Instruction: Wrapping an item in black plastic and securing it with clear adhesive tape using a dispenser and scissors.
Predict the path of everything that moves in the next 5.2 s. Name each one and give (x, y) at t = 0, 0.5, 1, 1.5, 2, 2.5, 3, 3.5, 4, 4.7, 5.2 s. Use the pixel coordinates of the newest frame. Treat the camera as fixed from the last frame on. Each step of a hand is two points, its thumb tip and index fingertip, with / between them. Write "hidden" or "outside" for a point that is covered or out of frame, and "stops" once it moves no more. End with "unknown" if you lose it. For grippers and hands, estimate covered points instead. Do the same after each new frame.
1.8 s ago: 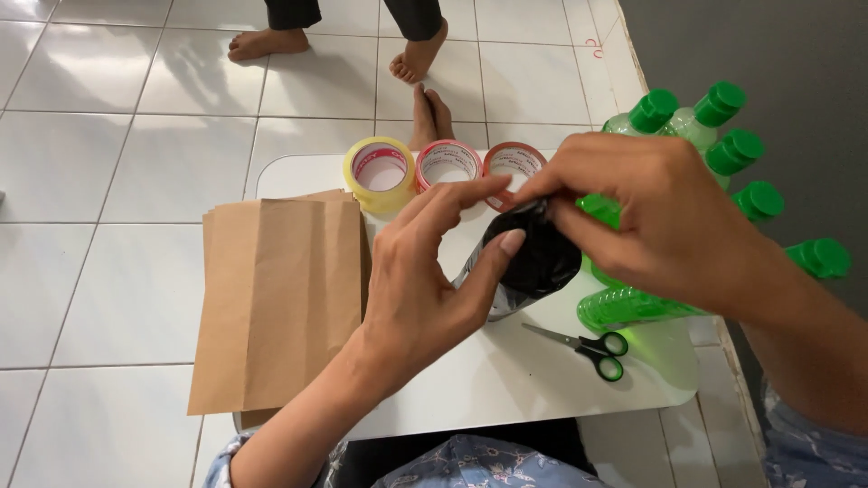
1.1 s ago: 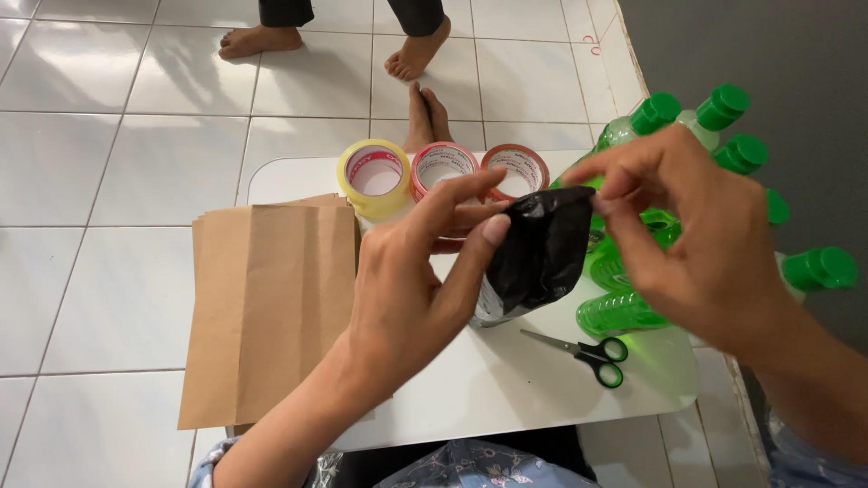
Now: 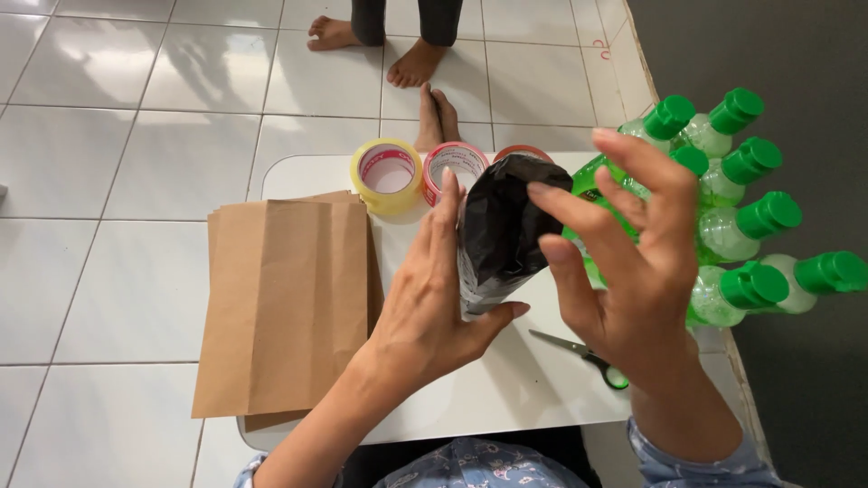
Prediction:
bottle wrapped in black plastic: (507, 230) (500, 222) (509, 226) (511, 234) (492, 232) (487, 232) (495, 234) (493, 222) (495, 218) (502, 229) (507, 231)
left hand: (517, 308)/(448, 176) (506, 276)/(475, 169) (507, 285)/(488, 171) (475, 260)/(470, 174) (460, 257)/(465, 186) (465, 263)/(475, 181) (483, 296)/(452, 186) (469, 281)/(463, 254) (474, 265)/(459, 261) (461, 265)/(401, 214) (525, 281)/(481, 177)
right hand: (537, 231)/(535, 197) (555, 224)/(566, 214) (553, 241)/(566, 235) (526, 249)/(511, 209) (515, 241)/(514, 258) (504, 206)/(494, 197) (516, 183)/(505, 193) (505, 244)/(504, 244) (485, 270)/(502, 281) (517, 187)/(504, 136) (494, 225)/(516, 229)

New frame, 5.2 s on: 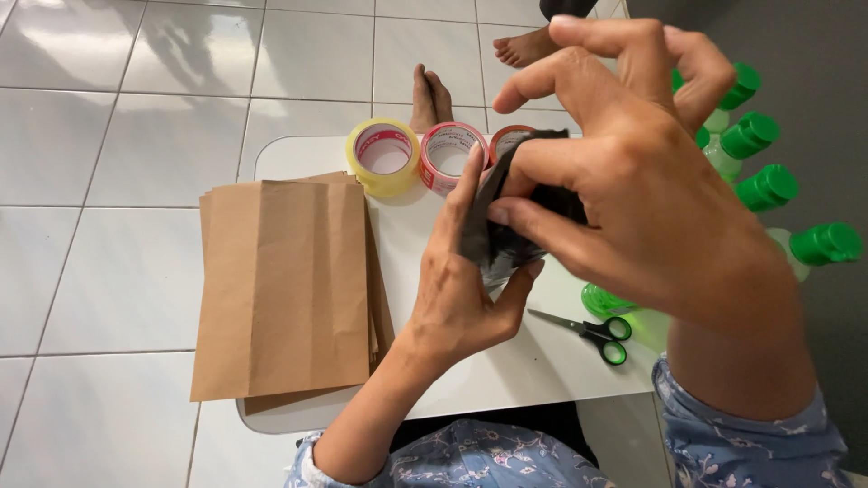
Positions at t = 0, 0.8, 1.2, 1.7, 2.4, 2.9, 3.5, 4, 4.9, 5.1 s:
bottle wrapped in black plastic: (513, 214) (516, 216) (523, 204) (528, 199) (530, 210) (551, 213) (549, 204) (548, 205) (551, 197) (548, 193)
left hand: (529, 267)/(486, 161) (555, 259)/(481, 155) (552, 259)/(477, 158) (545, 252)/(467, 156) (542, 252)/(447, 166) (558, 256)/(479, 156) (556, 256)/(481, 153) (558, 251)/(482, 150) (539, 256)/(485, 147) (546, 257)/(484, 148)
right hand: (502, 207)/(524, 211) (522, 176)/(528, 174) (516, 101)/(567, 117) (476, 251)/(570, 198) (561, 234)/(571, 205) (645, 145)/(575, 209) (672, 260)/(567, 177) (729, 185)/(675, 134) (535, 328)/(534, 236) (538, 324)/(543, 253)

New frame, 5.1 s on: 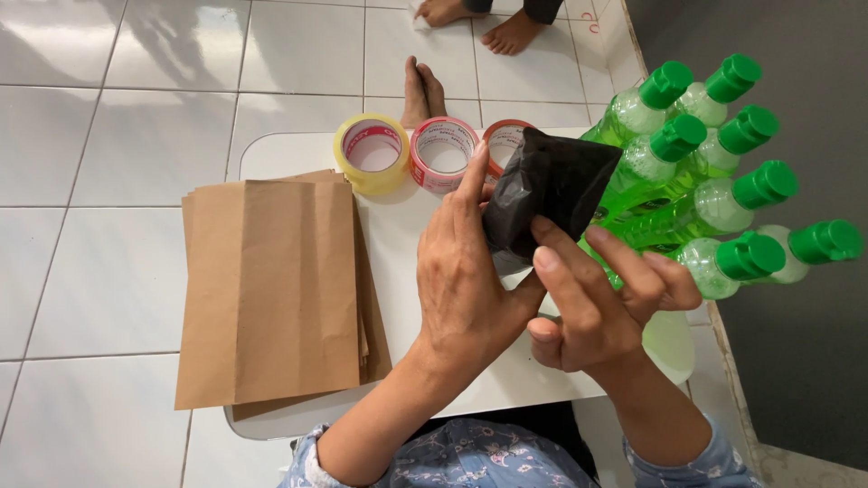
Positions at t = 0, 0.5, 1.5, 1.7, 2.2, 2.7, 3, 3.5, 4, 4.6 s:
bottle wrapped in black plastic: (542, 194) (539, 192) (537, 211) (536, 212) (528, 217) (527, 214) (530, 214) (534, 218) (543, 217) (553, 224)
left hand: (542, 258)/(477, 148) (525, 246)/(499, 134) (525, 238)/(521, 164) (528, 235)/(520, 163) (525, 222)/(514, 188) (533, 235)/(528, 170) (554, 240)/(525, 163) (543, 280)/(520, 152) (546, 285)/(532, 226) (559, 298)/(531, 250)
right hand: (533, 328)/(539, 255) (581, 352)/(587, 247) (597, 202)/(557, 179) (530, 186)/(531, 197) (515, 201)/(503, 209) (558, 202)/(533, 226) (555, 200)/(530, 224) (582, 238)/(532, 241) (613, 266)/(544, 223) (574, 241)/(602, 173)

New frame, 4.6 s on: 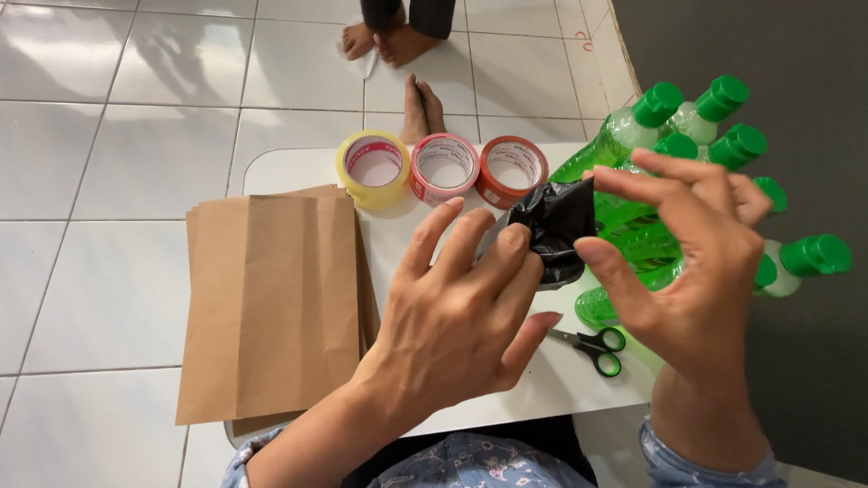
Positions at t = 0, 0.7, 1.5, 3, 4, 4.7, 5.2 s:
left hand: (554, 307)/(526, 259) (540, 305)/(540, 251) (541, 277)/(544, 252) (528, 266)/(547, 218) (538, 270)/(535, 261) (519, 259)/(545, 245) (501, 265)/(529, 253)
right hand: (569, 250)/(595, 184) (560, 206)/(558, 207) (538, 270)/(555, 273) (593, 275)/(534, 227) (555, 271)/(548, 250) (545, 252)/(562, 266) (534, 269)/(553, 274)

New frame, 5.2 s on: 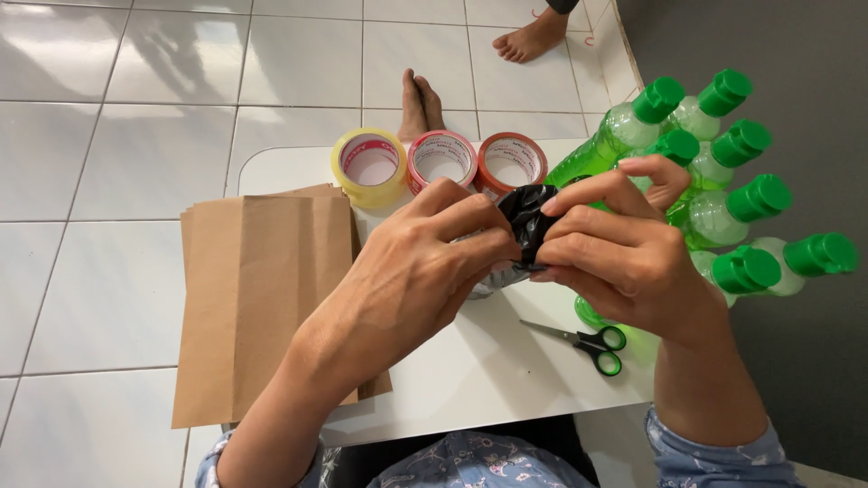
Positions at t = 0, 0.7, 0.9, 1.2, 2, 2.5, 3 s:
left hand: (488, 266)/(516, 254) (517, 265)/(509, 254) (512, 266)/(515, 253) (506, 268)/(518, 246) (520, 284)/(499, 250) (529, 295)/(499, 246) (410, 156)/(409, 128)
right hand: (523, 269)/(542, 274) (517, 270)/(530, 258) (514, 291)/(519, 241) (523, 265)/(512, 244) (546, 278)/(531, 243) (600, 207)/(564, 208) (474, 171)/(452, 154)

